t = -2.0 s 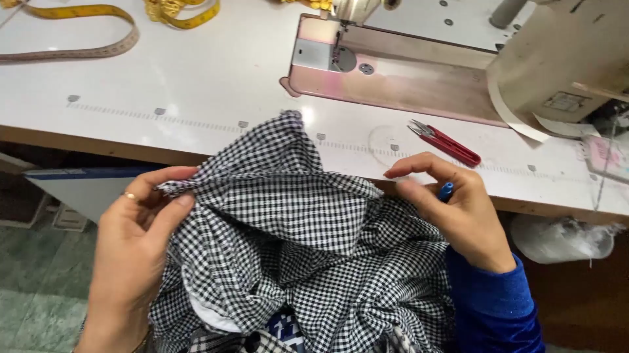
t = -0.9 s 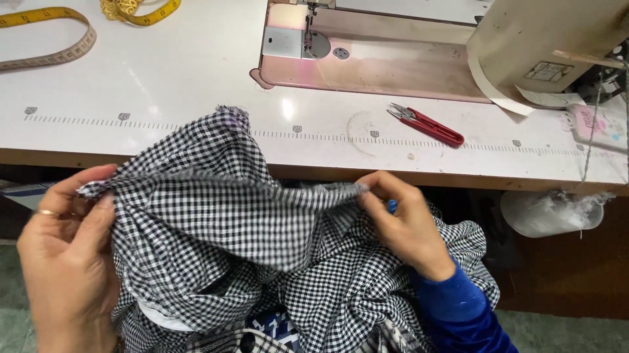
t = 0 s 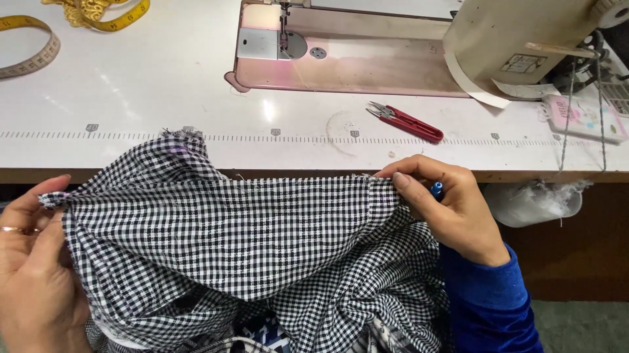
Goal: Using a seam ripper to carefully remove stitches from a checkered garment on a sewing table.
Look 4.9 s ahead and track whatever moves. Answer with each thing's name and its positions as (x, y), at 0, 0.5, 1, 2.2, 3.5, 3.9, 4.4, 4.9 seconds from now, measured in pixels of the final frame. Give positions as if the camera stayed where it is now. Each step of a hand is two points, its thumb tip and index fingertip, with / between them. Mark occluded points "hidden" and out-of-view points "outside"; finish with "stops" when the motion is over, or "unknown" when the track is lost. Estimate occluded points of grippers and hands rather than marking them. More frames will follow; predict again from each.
black-and-white checkered garment: (251, 255) (259, 267) (242, 274) (235, 286) (250, 267) (251, 269) (254, 267) (268, 260)
blue seam ripper: (436, 190) (423, 208) (353, 179) (359, 182) (389, 180) (326, 211) (330, 204) (320, 209)
left hand: (73, 210)/(61, 181) (103, 224)/(111, 186) (115, 238)/(126, 201) (151, 244)/(141, 213) (217, 209)/(212, 195) (225, 210)/(224, 188) (225, 209)/(217, 199) (262, 214)/(238, 198)
right hand: (396, 177)/(379, 178) (382, 215)/(387, 222) (301, 181)/(291, 158) (311, 188)/(311, 182) (356, 172)/(339, 140) (275, 201)/(287, 207) (283, 197)/(288, 199) (270, 209)/(270, 210)

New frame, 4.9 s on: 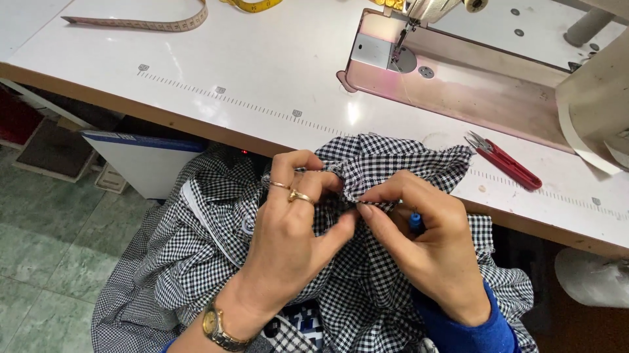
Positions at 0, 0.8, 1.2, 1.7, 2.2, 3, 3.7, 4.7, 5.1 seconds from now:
black-and-white checkered garment: (349, 255) (344, 255) (348, 255) (358, 252) (347, 251) (335, 258) (334, 258) (328, 255) (327, 255)
blue seam ripper: (416, 223) (403, 242) (404, 237) (428, 214) (428, 198) (406, 236) (406, 238) (369, 202) (368, 202)
left hand: (350, 210)/(336, 188) (331, 204)/(334, 200) (337, 214)/(338, 199) (350, 211)/(347, 202) (347, 201)/(345, 200) (347, 180)/(344, 194) (346, 186)/(346, 197) stops
right hand: (364, 207)/(364, 208) (353, 228)/(357, 222) (357, 221)/(362, 217) (375, 198)/(377, 203) (377, 185)/(383, 192) (370, 219)/(360, 182) (368, 215)/(360, 182) (371, 208)/(355, 183) (371, 206)/(355, 182)

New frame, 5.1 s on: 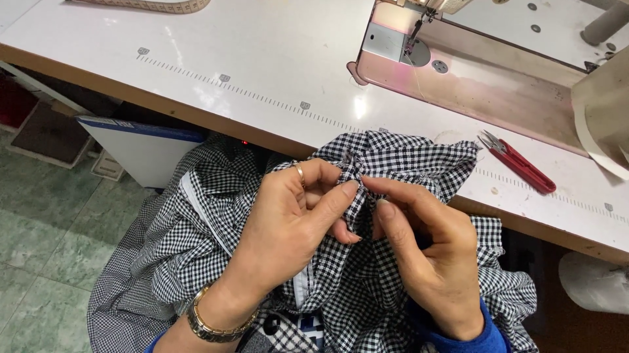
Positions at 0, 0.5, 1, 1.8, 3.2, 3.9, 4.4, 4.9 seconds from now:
black-and-white checkered garment: (334, 255) (341, 258) (376, 240) (344, 253) (339, 255) (335, 259) (338, 259) (340, 252)
blue seam ripper: (379, 201) (411, 235) (431, 197) (441, 211) (404, 240) (403, 242) (402, 226) (401, 211)
left hand: (358, 188)/(355, 195) (365, 196)/(358, 199) (339, 197)/(332, 203) (351, 193)/(339, 192) (345, 190)/(344, 195) (347, 192)/(341, 193) (357, 202)/(352, 209) (347, 197)/(337, 208)
right hand: (383, 206)/(366, 180) (372, 205)/(371, 197) (374, 198)/(393, 154) (418, 191)/(399, 171) (373, 212)/(361, 182) (372, 210)/(362, 185) (362, 190)/(361, 198) (359, 207)/(368, 191)

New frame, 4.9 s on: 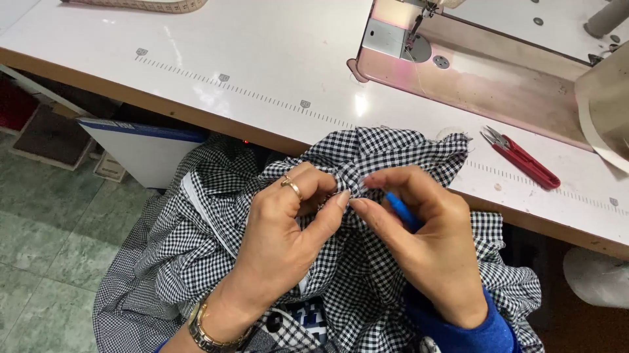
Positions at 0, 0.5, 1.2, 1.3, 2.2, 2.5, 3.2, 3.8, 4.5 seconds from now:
blue seam ripper: (400, 209) (414, 198) (363, 201) (363, 202) (361, 200) (362, 201) (362, 202) (361, 202) (355, 198)
left hand: (345, 195)/(335, 207) (346, 201)/(336, 206) (340, 184)/(336, 198) (340, 183)/(334, 199) (340, 189)/(341, 199) (340, 188)/(341, 199) (338, 190)/(341, 196) (338, 189)/(340, 198) (344, 196)/(349, 202)
right hand: (357, 205)/(366, 189) (379, 185)/(386, 188) (371, 209)/(357, 181) (370, 210)/(357, 181) (367, 208)/(356, 187) (368, 208)/(357, 187) (367, 209)/(357, 188) (367, 209)/(355, 189) (362, 202)/(363, 205)

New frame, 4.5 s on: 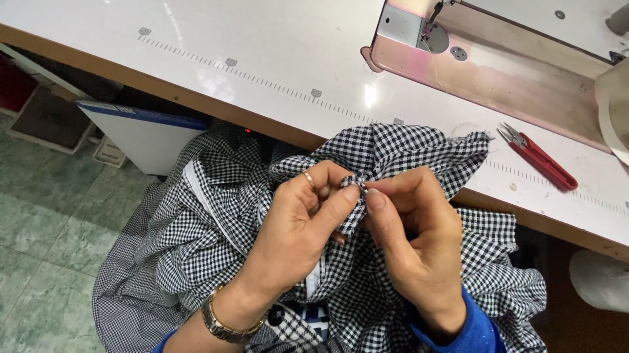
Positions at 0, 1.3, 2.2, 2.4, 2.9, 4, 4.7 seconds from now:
blue seam ripper: (367, 191) (408, 196) (367, 191) (367, 192) hidden (368, 195) (406, 221)
left hand: (355, 189)/(360, 195) (350, 186)/(340, 182) (347, 183)/(350, 192) (346, 184)/(348, 190) (347, 189)/(352, 194) (340, 183)/(345, 190) (340, 184)/(342, 192)
right hand: (374, 196)/(375, 199) (374, 183)/(381, 183) (373, 198)/(361, 176) (373, 199)/(360, 174) (388, 183)/(366, 176) (373, 204)/(357, 180) (375, 205)/(375, 175)

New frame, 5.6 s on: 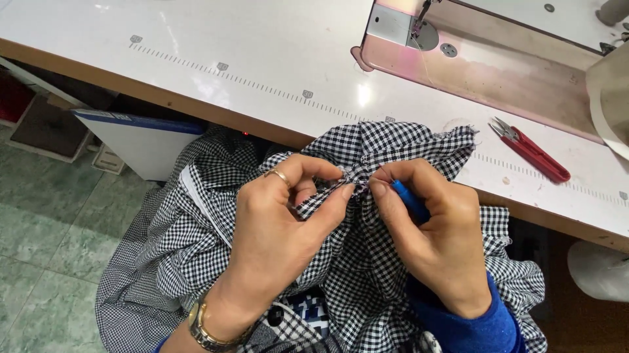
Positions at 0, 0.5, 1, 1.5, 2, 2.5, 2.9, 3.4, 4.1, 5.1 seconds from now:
black-and-white checkered garment: (339, 250) (339, 248) (337, 248) (335, 248) (333, 246) (331, 248) (330, 248) (329, 248) stops
blue seam ripper: (409, 200) (385, 200) (361, 200) (360, 199) (360, 196) (393, 228) (393, 230) (395, 230) (356, 200) (354, 203)
left hand: (347, 188)/(341, 181) (344, 180)/(334, 192) (341, 180)/(338, 192) (339, 182)/(336, 194) (337, 185)/(335, 194) (338, 186)/(335, 195) (336, 187)/(334, 196) stops
right hand: (378, 184)/(376, 185) (386, 209)/(360, 185) (366, 206)/(355, 173) (363, 205)/(353, 172) (363, 202)/(351, 171) (364, 206)/(353, 176) (364, 207)/(351, 176) (363, 205)/(351, 176) (362, 206)/(349, 181) (362, 207)/(349, 185)

